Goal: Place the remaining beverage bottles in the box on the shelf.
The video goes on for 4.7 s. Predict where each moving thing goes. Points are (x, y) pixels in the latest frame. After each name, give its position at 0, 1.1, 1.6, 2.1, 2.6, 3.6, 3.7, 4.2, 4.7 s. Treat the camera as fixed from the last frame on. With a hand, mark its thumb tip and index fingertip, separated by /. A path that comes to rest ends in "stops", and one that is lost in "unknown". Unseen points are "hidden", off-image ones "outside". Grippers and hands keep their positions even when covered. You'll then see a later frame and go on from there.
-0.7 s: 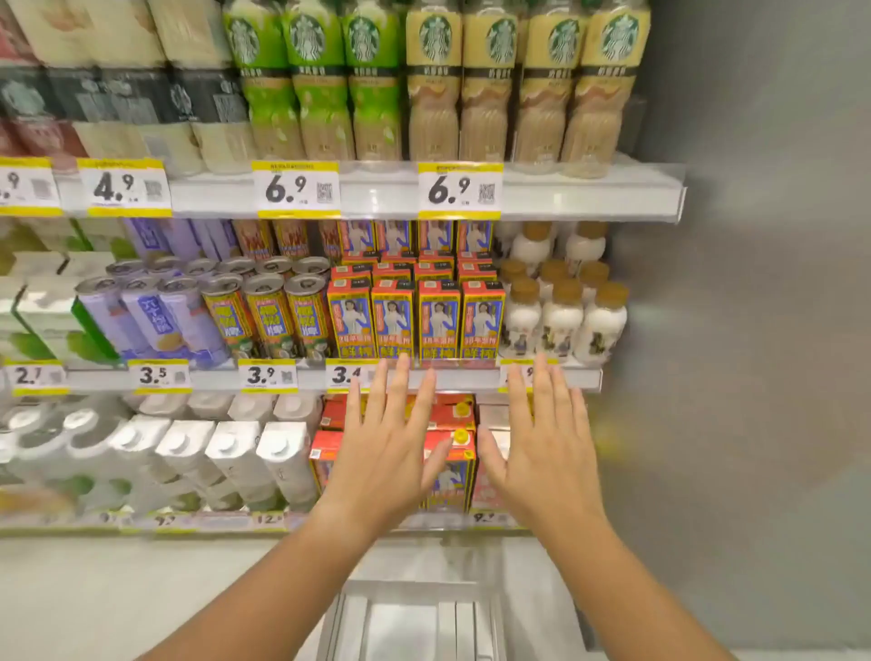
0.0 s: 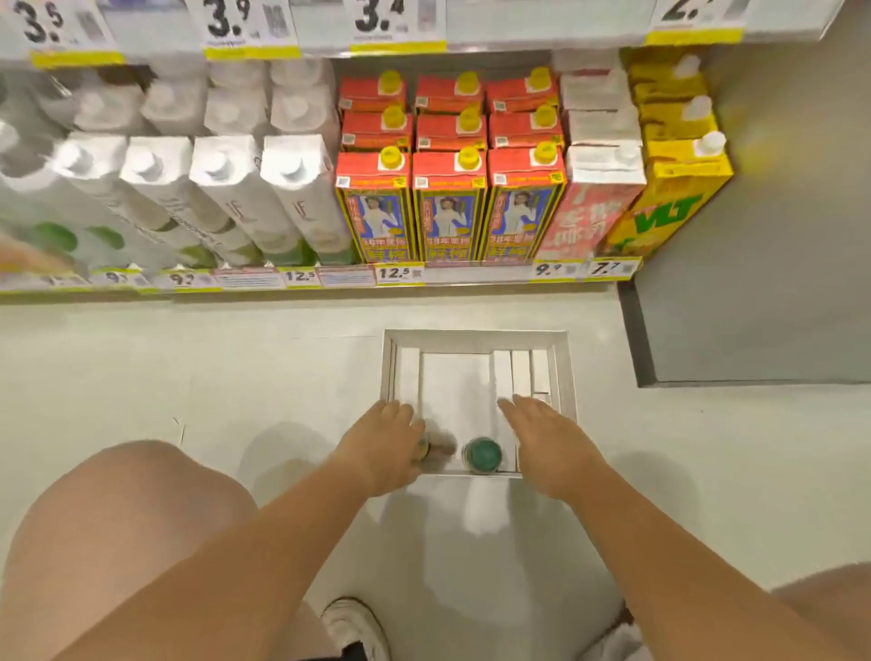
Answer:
green-capped Starbucks coffee bottle: (425, 447) (435, 397) (501, 190) hidden hidden hidden hidden hidden hidden
green-capped Starbucks coffee bottle: (480, 455) (492, 427) (625, 198) hidden hidden hidden hidden hidden hidden
left hand: (419, 458)/(413, 421) (459, 420)/(444, 386) (529, 198)/(520, 114) unknown
right hand: (530, 448)/(503, 397) (489, 453)/(482, 418) (602, 244)/(616, 164) unknown

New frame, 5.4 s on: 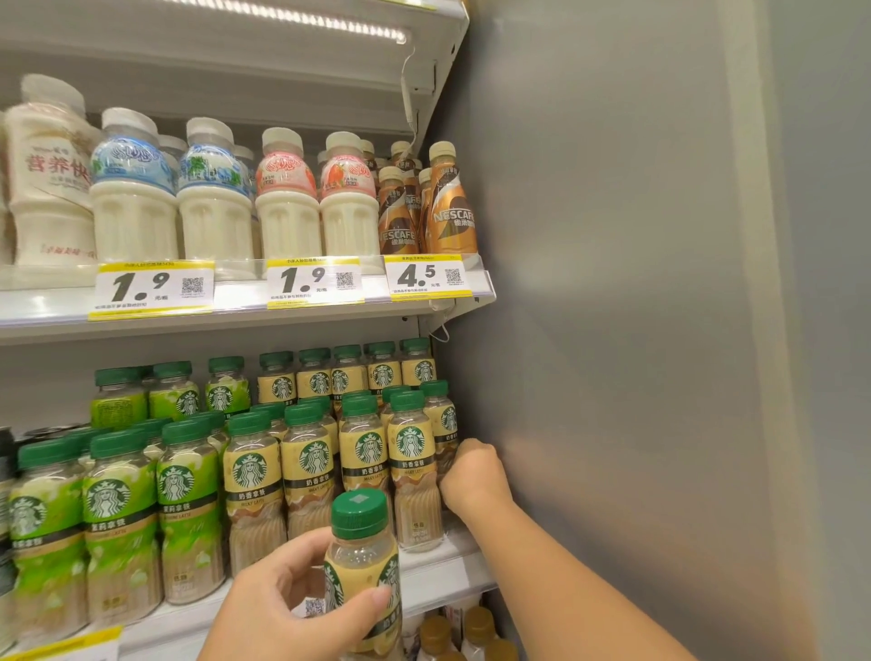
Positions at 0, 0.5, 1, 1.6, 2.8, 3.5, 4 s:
green-capped Starbucks coffee bottle: (363, 589) (363, 569) (378, 540) (478, 456) hidden hidden hidden
green-capped Starbucks coffee bottle: (441, 439) (446, 433) (454, 417) stops
left hand: (394, 608)/(388, 540) (391, 592)/(380, 532) (409, 502)/(361, 440) (503, 418)/(477, 405) unknown
right hand: (455, 474)/(454, 468) (454, 473)/(455, 463) (451, 487)/(471, 463) outside unknown

